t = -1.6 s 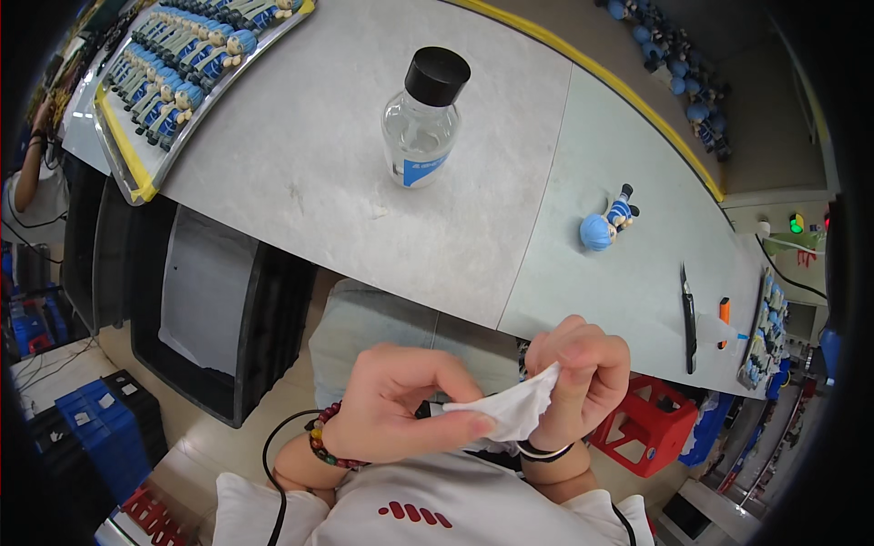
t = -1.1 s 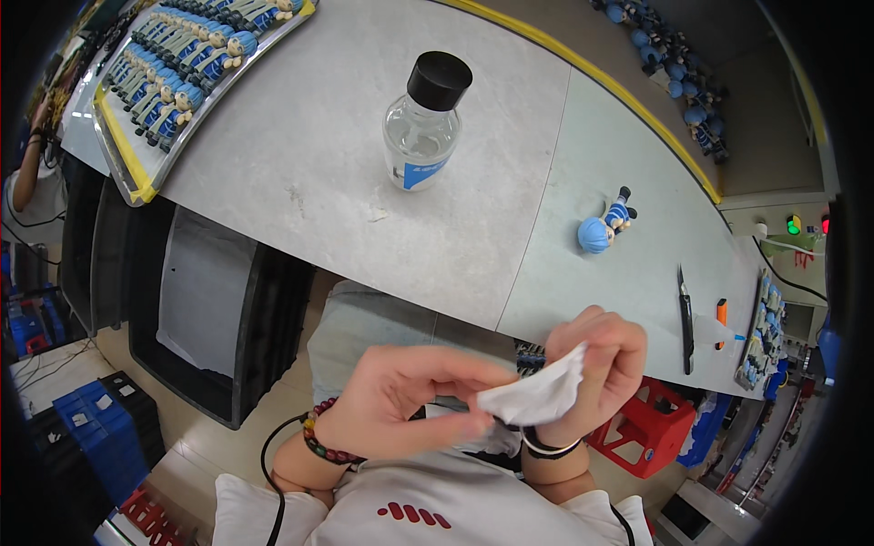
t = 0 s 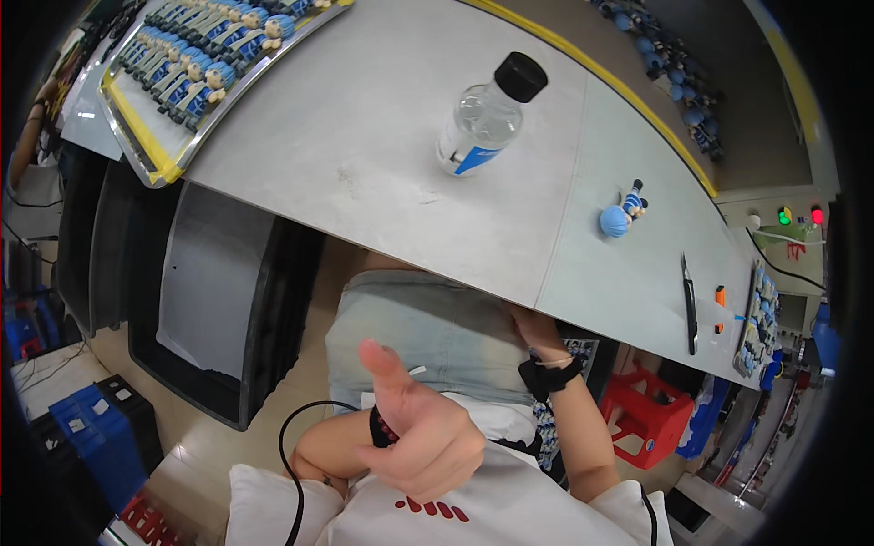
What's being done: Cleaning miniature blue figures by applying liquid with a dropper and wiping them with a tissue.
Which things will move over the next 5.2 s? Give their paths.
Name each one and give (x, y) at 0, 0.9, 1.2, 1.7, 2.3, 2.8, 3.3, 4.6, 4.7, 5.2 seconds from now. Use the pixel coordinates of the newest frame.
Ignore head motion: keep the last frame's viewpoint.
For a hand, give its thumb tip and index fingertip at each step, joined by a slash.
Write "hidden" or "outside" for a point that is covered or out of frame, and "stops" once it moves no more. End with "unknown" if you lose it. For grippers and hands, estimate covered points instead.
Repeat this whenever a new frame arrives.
white tissue: hidden hidden hidden hidden hidden (506, 301) (506, 301) (509, 267) (514, 264) (488, 271)
left hand: (356, 323)/(360, 448) (413, 362)/(378, 477) (422, 355)/(384, 477) (381, 435)/(387, 466) (256, 314)/(239, 238) (309, 493)/(282, 457) (330, 496)/(303, 468) (371, 427)/(335, 371) (381, 404)/(348, 347) (383, 429)/(351, 376)
right hand: (505, 305)/(510, 294) (458, 120)/(528, 42) (537, 129)/(574, 42) (620, 332)/(636, 306) (625, 388)/(612, 390) (541, 485)/(539, 489) (535, 460)/(536, 464) (496, 271)/(505, 268) (496, 269)/(506, 261) (481, 272)/(481, 272)

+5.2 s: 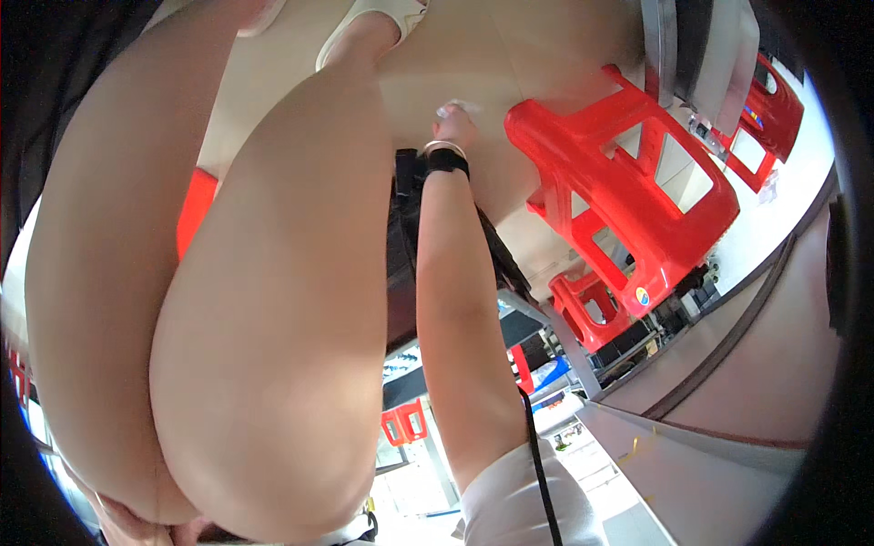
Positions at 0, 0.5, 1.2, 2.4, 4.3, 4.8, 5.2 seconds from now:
white tissue: (449, 109) (566, 189) (751, 493) stops
right hand: (442, 105)/(441, 104) (404, 327)/(500, 292) (337, 355)/(339, 355) (362, 215)/(353, 202) unknown

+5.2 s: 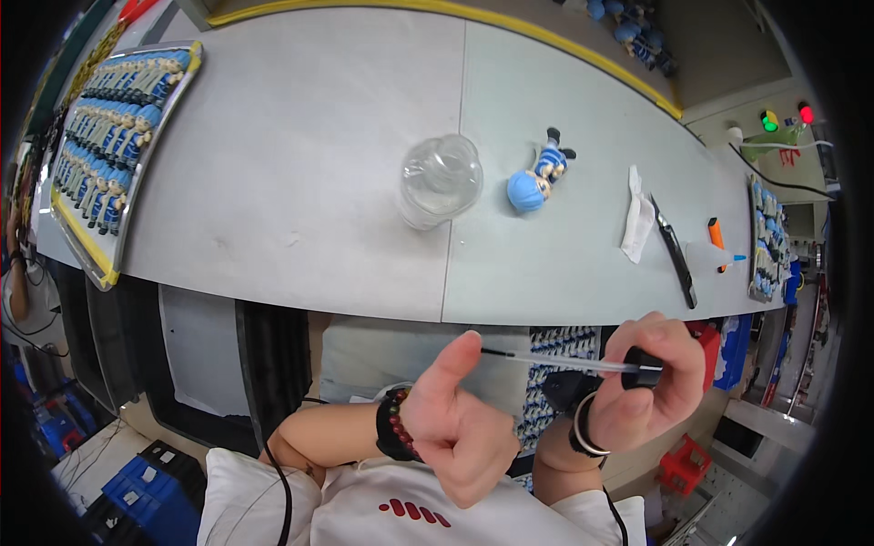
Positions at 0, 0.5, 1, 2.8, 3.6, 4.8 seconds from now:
black bottle cap with applicator brush: (640, 369) (612, 354) (607, 365) (608, 361) (602, 379) (510, 110)
left hand: (455, 318)/(424, 436) (455, 302)/(448, 429) (457, 304)/(444, 427) (440, 311)/(426, 426) (434, 307)/(422, 424) (429, 318)/(431, 426)
right hand: (627, 420)/(644, 333) (598, 383)/(612, 322) (579, 393)/(603, 332) (578, 389)/(609, 325) (555, 394)/(598, 341) (521, 146)/outside

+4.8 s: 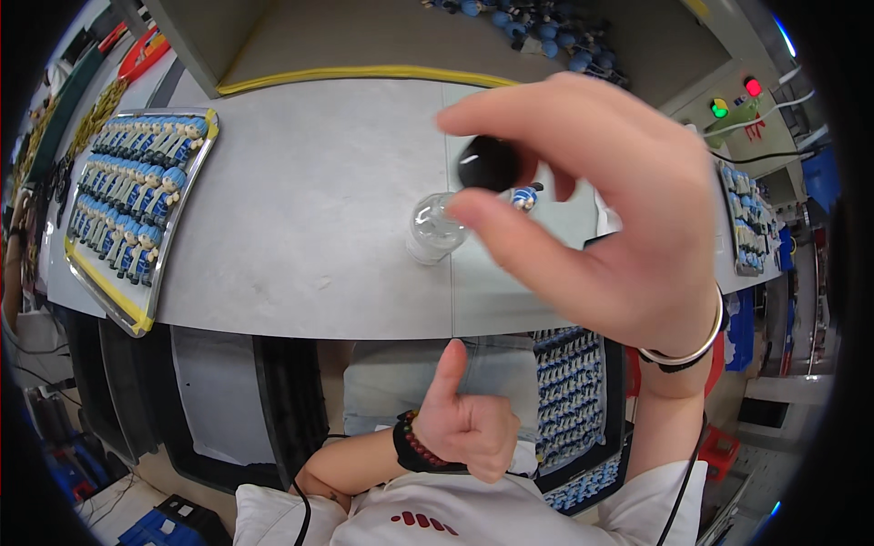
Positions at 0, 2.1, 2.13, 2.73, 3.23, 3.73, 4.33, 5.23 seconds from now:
white tissue: (605, 218) (543, 379) (543, 379) (539, 385) (533, 390) (583, 254) (559, 247) (559, 247)
black bottle cap with applicator brush: (488, 164) (381, 192) (381, 192) (381, 192) (381, 192) (381, 192) (381, 192) (661, 346)
left hand: (442, 337)/(455, 432) (515, 402)/(510, 398) (513, 404)/(507, 401) (517, 423)/(508, 415) (508, 424)/(504, 413) (426, 335)/(437, 456) (417, 354)/(402, 471) (411, 368)/(383, 471)
right hand: (492, 198)/(469, 113) (559, 382)/(587, 371) (559, 381)/(588, 371) (563, 366)/(592, 360) (563, 366)/(592, 360) (605, 283)/(617, 266) (543, 280)/(562, 210) (680, 380)/(704, 271)

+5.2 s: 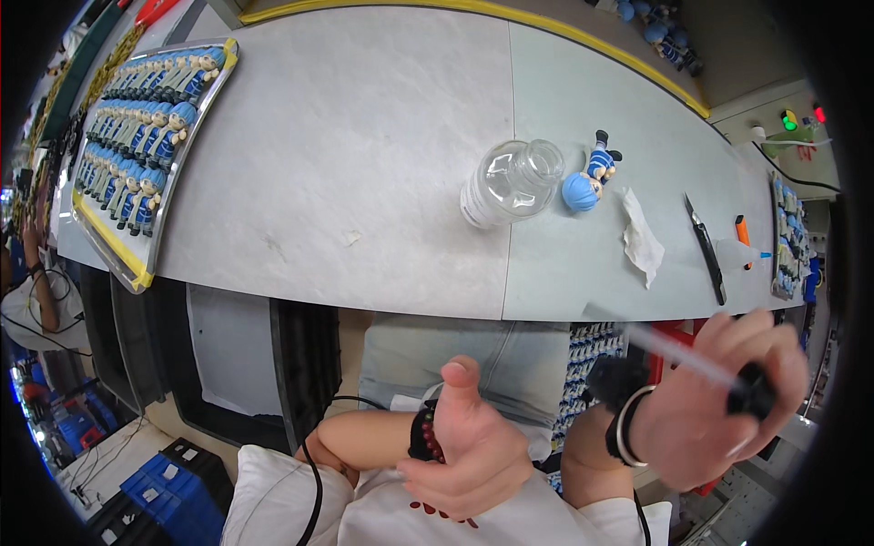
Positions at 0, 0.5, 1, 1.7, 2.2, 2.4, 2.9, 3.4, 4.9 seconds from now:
white tissue: (642, 242) (642, 242) (642, 242) (642, 242) (642, 242) (642, 242) (642, 242) (642, 242) (619, 334)
black bottle cap with applicator brush: (750, 392) (643, 420) (644, 416) (662, 415) (638, 417) (634, 415) (625, 424) (720, 367) (495, 157)
left hand: (446, 355)/(398, 467) (494, 367)/(443, 466) (502, 367)/(448, 465) (494, 366)/(444, 468) (481, 361)/(434, 461) (473, 363)/(431, 462) (466, 358)/(428, 459) (470, 343)/(433, 455) (509, 436)/(511, 468)
right hand: (749, 430)/(791, 306) (586, 465)/(651, 389) (595, 469)/(653, 383) (613, 461)/(669, 382) (573, 464)/(634, 383) (574, 458)/(638, 379) (570, 452)/(631, 379) (722, 397)/(748, 288) (639, 338)/(644, 333)

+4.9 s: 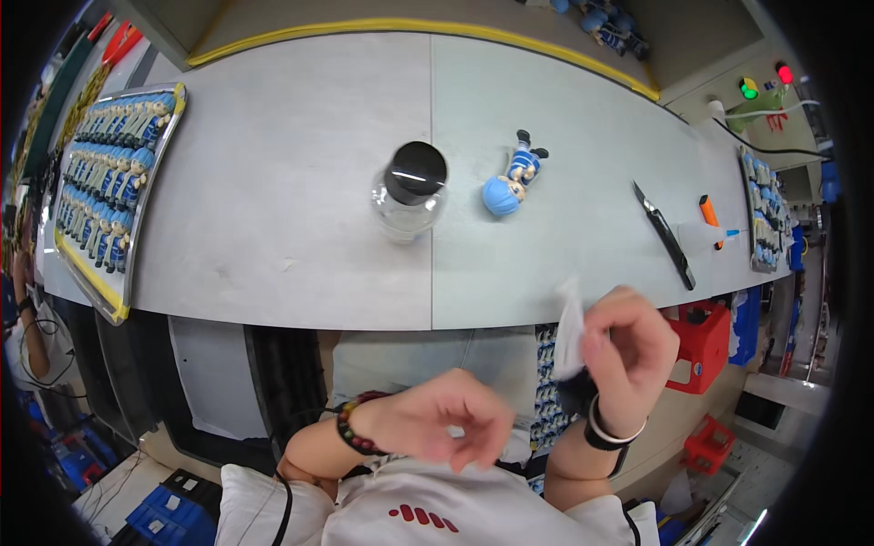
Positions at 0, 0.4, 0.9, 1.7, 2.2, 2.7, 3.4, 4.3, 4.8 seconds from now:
white tissue: (568, 332) (499, 387) (492, 399) (502, 416) (514, 397) (578, 354) (468, 389) (512, 392) (617, 348)
left hand: (425, 441)/(461, 472) (518, 433)/(511, 359) (508, 409)/(500, 414) (490, 434)/(474, 422) (476, 406)/(491, 404) (326, 467)/(421, 479) (464, 406)/(488, 392) (491, 415)/(482, 416) (465, 397)/(470, 417)
right hand: (586, 334)/(590, 329) (536, 395)/(536, 385) (538, 389)/(544, 374) (537, 378)/(558, 366) (560, 359)/(587, 354) (637, 355)/(642, 341) (520, 405)/(535, 405) (541, 361)/(540, 385) (653, 332)/(618, 317)

